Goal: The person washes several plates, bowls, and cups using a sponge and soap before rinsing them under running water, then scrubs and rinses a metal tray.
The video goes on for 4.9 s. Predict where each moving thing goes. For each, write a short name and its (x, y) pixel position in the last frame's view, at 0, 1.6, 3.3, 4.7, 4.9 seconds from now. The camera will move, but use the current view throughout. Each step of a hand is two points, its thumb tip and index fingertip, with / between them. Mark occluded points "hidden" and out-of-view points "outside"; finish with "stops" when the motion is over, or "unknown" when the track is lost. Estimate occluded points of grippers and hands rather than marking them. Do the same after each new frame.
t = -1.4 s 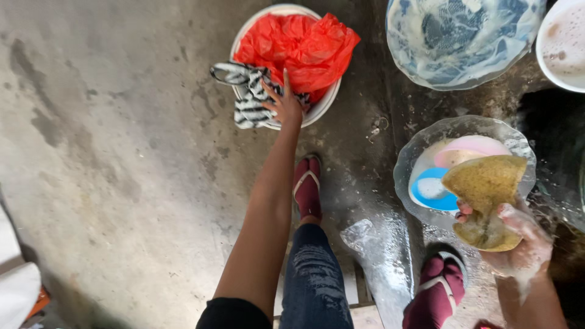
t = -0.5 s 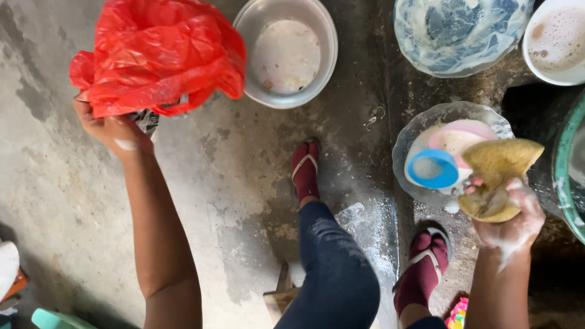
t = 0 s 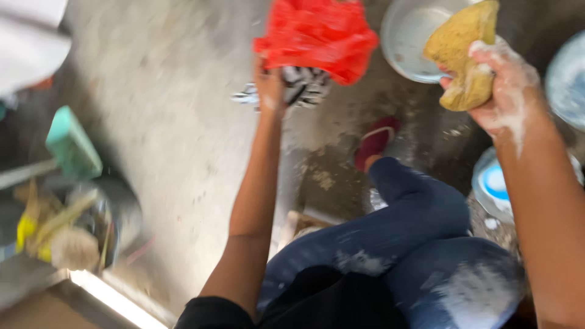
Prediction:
red plastic bag with striped black-and-white bag: (313, 48) (64, 103) hidden hidden hidden
round aluminium basin: (422, 38) (422, 38) outside outside outside
yellow sponge: (463, 55) (392, 80) outside outside outside
left hand: (278, 56)/(277, 51) (302, 74)/(274, 58) outside outside outside
right hand: (483, 49)/(475, 37) (402, 74)/(393, 55) outside outside outside

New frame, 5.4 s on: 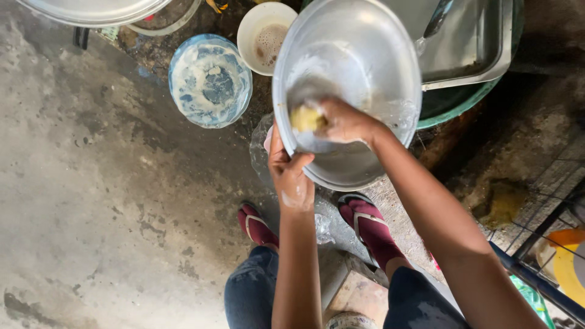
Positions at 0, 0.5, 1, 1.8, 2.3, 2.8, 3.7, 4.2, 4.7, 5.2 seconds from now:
round aluminium basin: (347, 91) (351, 106) (547, 124) (420, 92) (353, 126) (319, 141) (308, 168) (318, 167) (354, 175) (347, 160)
yellow sponge: (308, 118) (416, 136) (517, 223) (332, 107) (306, 151) (303, 158) (342, 128) (293, 162) (371, 135) (322, 28)
left hand: (311, 159)/(285, 111) (331, 154)/(305, 100) (523, 188)/outside (350, 162)/(317, 111) (301, 189)/(262, 137) (301, 185)/(258, 159) (260, 239)/(222, 177) (257, 250)/(217, 182) (273, 256)/(253, 185) (252, 227)/(226, 148)
right hand: (323, 129)/(301, 110) (419, 157)/(419, 125) (500, 233)/(544, 215) (336, 136)/(346, 124) (311, 173)/(320, 147) (309, 200)/(309, 178) (340, 150)/(340, 133) (304, 166)/(314, 152) (384, 157)/(376, 141) (364, 29)/(360, 5)

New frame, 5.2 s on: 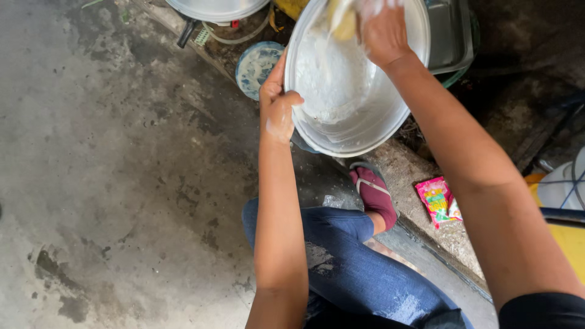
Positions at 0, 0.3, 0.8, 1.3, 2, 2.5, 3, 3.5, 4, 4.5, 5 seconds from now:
round aluminium basin: (355, 69) (326, 77) (310, 62) (322, 58) (341, 63) (351, 65) (367, 64) (354, 61) (318, 62) (350, 88) (355, 111)
yellow sponge: (342, 18) (320, 17) (276, 16) (345, 74) (321, 115) (383, 35) (320, 114) (345, 91) (324, 110) (396, 33) (338, 93)
left hand: (298, 106)/(294, 52) (282, 117)/(272, 65) (268, 115)/(249, 69) (274, 112)/(256, 58) (282, 94)/(268, 64) (295, 96)/(278, 53) (298, 107)/(286, 66) (294, 106)/(281, 63) (280, 85)/(250, 60) (321, 86)/(317, 92) (331, 116)/(329, 113)
right hand: (363, 19)/(361, 7) (335, 2)/outside (289, 17)/(290, 12) (350, 83)/(351, 68) (335, 129)/(335, 119) (398, 65)/(392, 41) (309, 136)/(323, 106) (348, 111)/(349, 94) (343, 124)/(331, 101) (367, 53)/(381, 34) (353, 119)/(350, 98)

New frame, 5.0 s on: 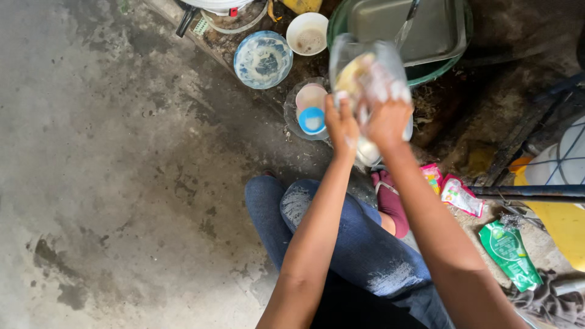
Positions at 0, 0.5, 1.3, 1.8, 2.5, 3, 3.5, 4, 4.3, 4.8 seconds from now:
round aluminium basin: (370, 91) (383, 61) (295, 76) (268, 87) (391, 58) (420, 31) (396, 38) (382, 31) (381, 25) (385, 32)
yellow sponge: (353, 75) (477, 39) (349, 54) (329, 83) (312, 37) stops
left hand: (345, 97)/(344, 94) (317, 90)/(324, 90) (272, 119)/(266, 117) (272, 113)/(262, 109) (363, 77)/(367, 77) (382, 65)/(365, 70) (360, 62)/(358, 73) (339, 53)/(344, 58) (350, 49)/(343, 47) (339, 58)/(345, 63)
right hand: (369, 100)/(366, 77) (474, 52)/(464, 44) (340, 69)/(343, 57) (336, 82)/(336, 78) (449, 58)/(445, 52) (450, 43)/(472, 20) (374, 75)/(384, 66) (375, 77)/(385, 56) (351, 67)/(351, 45) (359, 75)/(366, 74)

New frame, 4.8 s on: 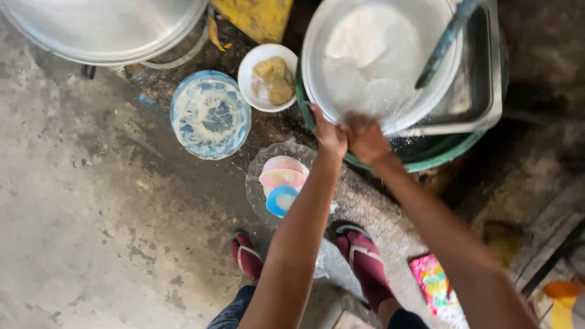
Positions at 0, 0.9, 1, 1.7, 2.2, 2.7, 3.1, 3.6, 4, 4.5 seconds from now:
round aluminium basin: (381, 57) (419, 55) (425, 50) (411, 70) (363, 70) (367, 61) (328, 61) (461, 110) (485, 89) (352, 65)
left hand: (314, 99)/(325, 96) (360, 118)/(355, 114) (360, 112)/(355, 105) (351, 109)/(336, 98) (332, 90)/(314, 63) (380, 96)/(397, 44) (354, 97)/(362, 32) (355, 125)/(349, 106) (381, 97)/(378, 90) (306, 60)/(288, 8)
right hand: (344, 127)/(354, 118) (402, 130)/(393, 111) (420, 123)/(425, 107) (411, 150)/(417, 122) (364, 149)/(364, 125) (394, 140)/(400, 116) (404, 131)/(417, 111) (522, 157)/(542, 137) (529, 136)/(567, 93) (409, 97)/(402, 106)

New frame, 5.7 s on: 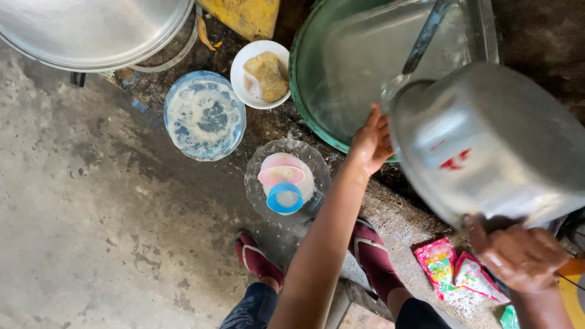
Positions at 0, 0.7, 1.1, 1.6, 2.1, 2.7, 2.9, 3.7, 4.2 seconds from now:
round aluminium basin: (489, 151) (369, 85) (324, 64) (176, 161) (177, 236) (190, 225) stops
clear glass plate: (205, 119) (205, 119) (205, 119) (205, 119) (205, 119) (222, 131) (218, 130) (304, 124) (408, 117)
left hand: (377, 110)/(398, 115) (299, 101)/(302, 90) (257, 97)/(257, 84) (201, 187)/(180, 171) (217, 244)/(212, 238) (244, 226)/(220, 212) (224, 191)/(205, 185) (277, 138)/(280, 124) (366, 122)/(371, 120)
right hand: (476, 225)/(475, 225) (409, 155)/(395, 143) (397, 82)/(379, 76) (335, 123)/(335, 106) (308, 161)/(300, 154) (255, 131)/(258, 132) (256, 133)/(256, 136) (354, 147)/(359, 129) (362, 96)/(372, 62)

